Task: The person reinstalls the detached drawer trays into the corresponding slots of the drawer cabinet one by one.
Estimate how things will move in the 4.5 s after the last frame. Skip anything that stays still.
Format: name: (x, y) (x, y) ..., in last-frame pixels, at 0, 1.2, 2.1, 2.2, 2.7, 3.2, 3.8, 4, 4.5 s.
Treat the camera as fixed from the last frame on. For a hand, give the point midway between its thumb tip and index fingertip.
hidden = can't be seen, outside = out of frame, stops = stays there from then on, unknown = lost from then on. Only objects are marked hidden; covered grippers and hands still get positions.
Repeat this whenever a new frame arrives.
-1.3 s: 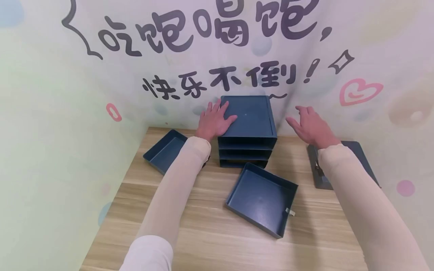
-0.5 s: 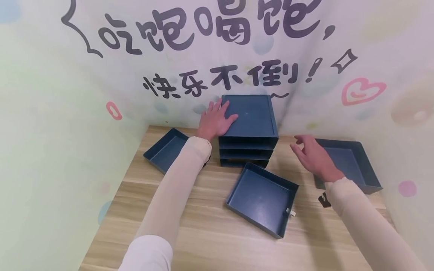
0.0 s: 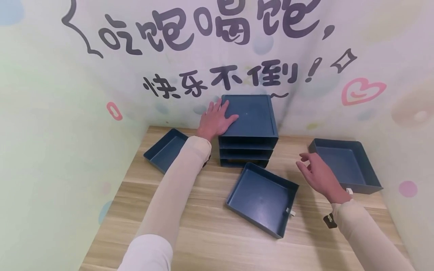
dark blue drawer tray: (262, 200) (262, 200) (263, 200) (262, 200) (260, 198) (262, 195) (258, 189) (256, 188) (254, 187)
right hand: (298, 159) (293, 209) (290, 215) (289, 216) (283, 217) (280, 219) (270, 215) (267, 214) (263, 214)

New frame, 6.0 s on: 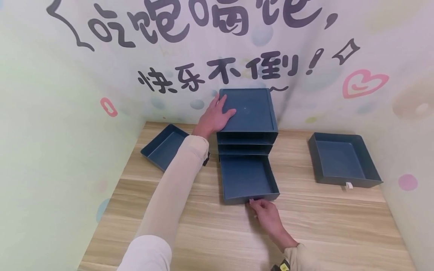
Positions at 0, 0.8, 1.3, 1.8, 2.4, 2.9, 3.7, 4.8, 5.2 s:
dark blue drawer tray: (248, 178) (246, 174) (245, 172) (244, 170) (244, 168) (244, 167) (244, 166) (244, 164) (243, 163)
right hand: (250, 205) (244, 198) (243, 196) (242, 190) (242, 186) (242, 182) (242, 180) (242, 175) (241, 173)

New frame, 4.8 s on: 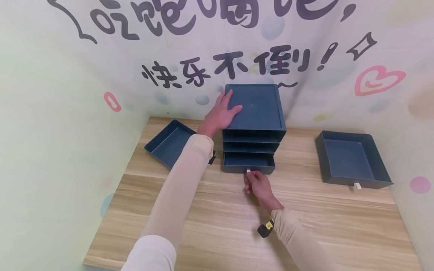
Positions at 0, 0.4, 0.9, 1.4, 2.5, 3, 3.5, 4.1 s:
right hand: (247, 174) (246, 171) (246, 168) (246, 165) (246, 161) (246, 161) (246, 161) (259, 159)

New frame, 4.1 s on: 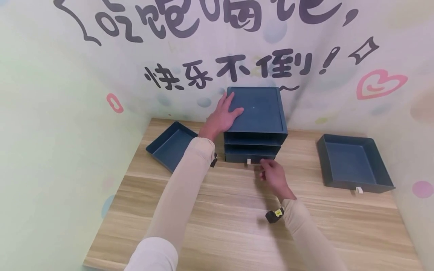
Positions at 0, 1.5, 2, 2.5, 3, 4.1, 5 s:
right hand: (261, 161) (368, 186) (371, 195) (361, 192) (356, 190) (355, 190) (365, 190)

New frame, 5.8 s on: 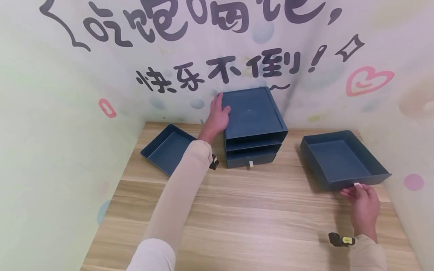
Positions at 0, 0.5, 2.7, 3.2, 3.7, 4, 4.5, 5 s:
dark blue drawer tray: (344, 160) (338, 158) hidden hidden (314, 170) (309, 170) (305, 167) (300, 166)
left hand: (224, 99) (222, 100) (215, 101) (215, 101) (214, 102) (215, 104) stops

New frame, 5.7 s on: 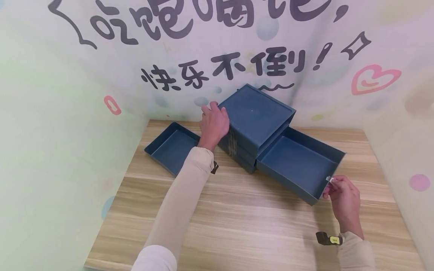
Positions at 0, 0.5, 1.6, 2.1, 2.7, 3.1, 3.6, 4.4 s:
dark blue drawer tray: (300, 163) (296, 162) (289, 158) (286, 156) (283, 154) (281, 153) (280, 152) (279, 150)
right hand: (331, 180) (326, 178) (309, 173) (304, 170) (298, 166) (294, 164) (291, 161) (286, 158)

